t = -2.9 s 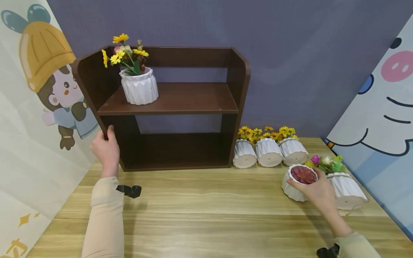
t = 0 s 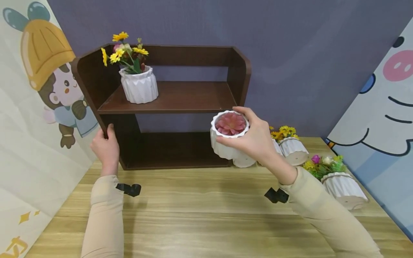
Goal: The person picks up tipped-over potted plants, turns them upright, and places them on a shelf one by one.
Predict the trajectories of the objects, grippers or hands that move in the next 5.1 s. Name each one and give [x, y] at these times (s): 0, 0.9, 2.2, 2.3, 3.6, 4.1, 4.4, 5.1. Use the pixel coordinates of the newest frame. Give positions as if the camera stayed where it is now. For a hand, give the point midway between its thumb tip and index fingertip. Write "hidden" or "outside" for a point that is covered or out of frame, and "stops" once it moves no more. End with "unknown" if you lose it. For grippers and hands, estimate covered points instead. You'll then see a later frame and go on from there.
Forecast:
white pot with red succulent: [229, 134] [209, 113] [198, 98] [198, 97] [181, 88] [178, 87] [177, 86] [176, 84]
right hand: [227, 124] [206, 100] [197, 81] [197, 80] [179, 74] [176, 72] stops

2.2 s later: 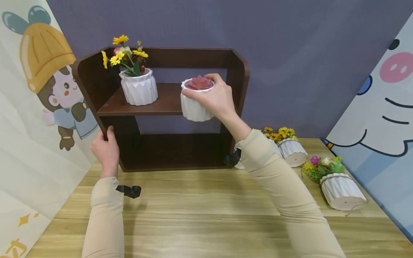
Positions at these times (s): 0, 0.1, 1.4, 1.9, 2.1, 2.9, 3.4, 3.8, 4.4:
white pot with red succulent: [197, 100] [198, 99] [180, 90] [178, 89] stops
right hand: [196, 83] [196, 82] [178, 76] [175, 74] [174, 73] [177, 71] [179, 73] [181, 76] [184, 77]

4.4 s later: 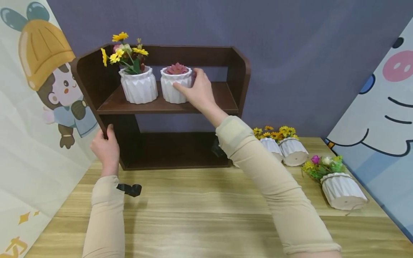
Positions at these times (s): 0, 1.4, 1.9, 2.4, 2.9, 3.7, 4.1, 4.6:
right hand: [185, 76] [212, 100] [228, 113] [245, 126] [259, 134] [284, 146] [298, 151] [310, 156]

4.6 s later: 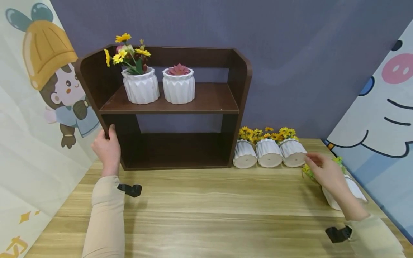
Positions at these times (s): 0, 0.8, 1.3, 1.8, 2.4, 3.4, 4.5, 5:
white pot with mixed flowers and twine: [343, 184] [343, 184] [343, 184] [338, 184] [338, 184] [336, 176] [340, 179] [342, 182]
right hand: [310, 156] [328, 163] [336, 171] [343, 175] [342, 177] [341, 178] [353, 177] [354, 181]

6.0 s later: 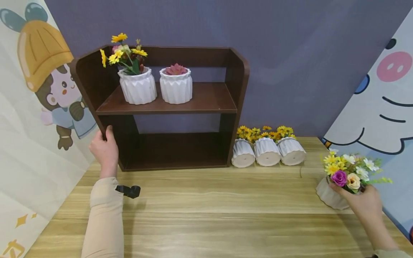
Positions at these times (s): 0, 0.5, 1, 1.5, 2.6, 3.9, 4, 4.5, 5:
white pot with mixed flowers and twine: [341, 186] [341, 186] [341, 185] [340, 182] [325, 158] [282, 129] [277, 127] [261, 115] [245, 99]
right hand: [351, 184] [351, 182] [351, 183] [353, 182] [331, 155] [285, 125] [280, 124] [263, 113] [246, 101]

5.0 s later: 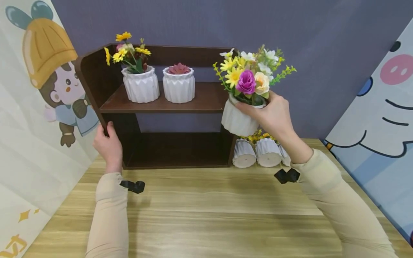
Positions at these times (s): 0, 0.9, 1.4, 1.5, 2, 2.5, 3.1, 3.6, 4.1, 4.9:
white pot with mixed flowers and twine: [247, 100] [218, 82] [214, 78] [214, 78] [212, 75] stops
right hand: [248, 101] [219, 82] [214, 80] [213, 79] [212, 74] [212, 71] [214, 72] [220, 72] [220, 83] [235, 108]

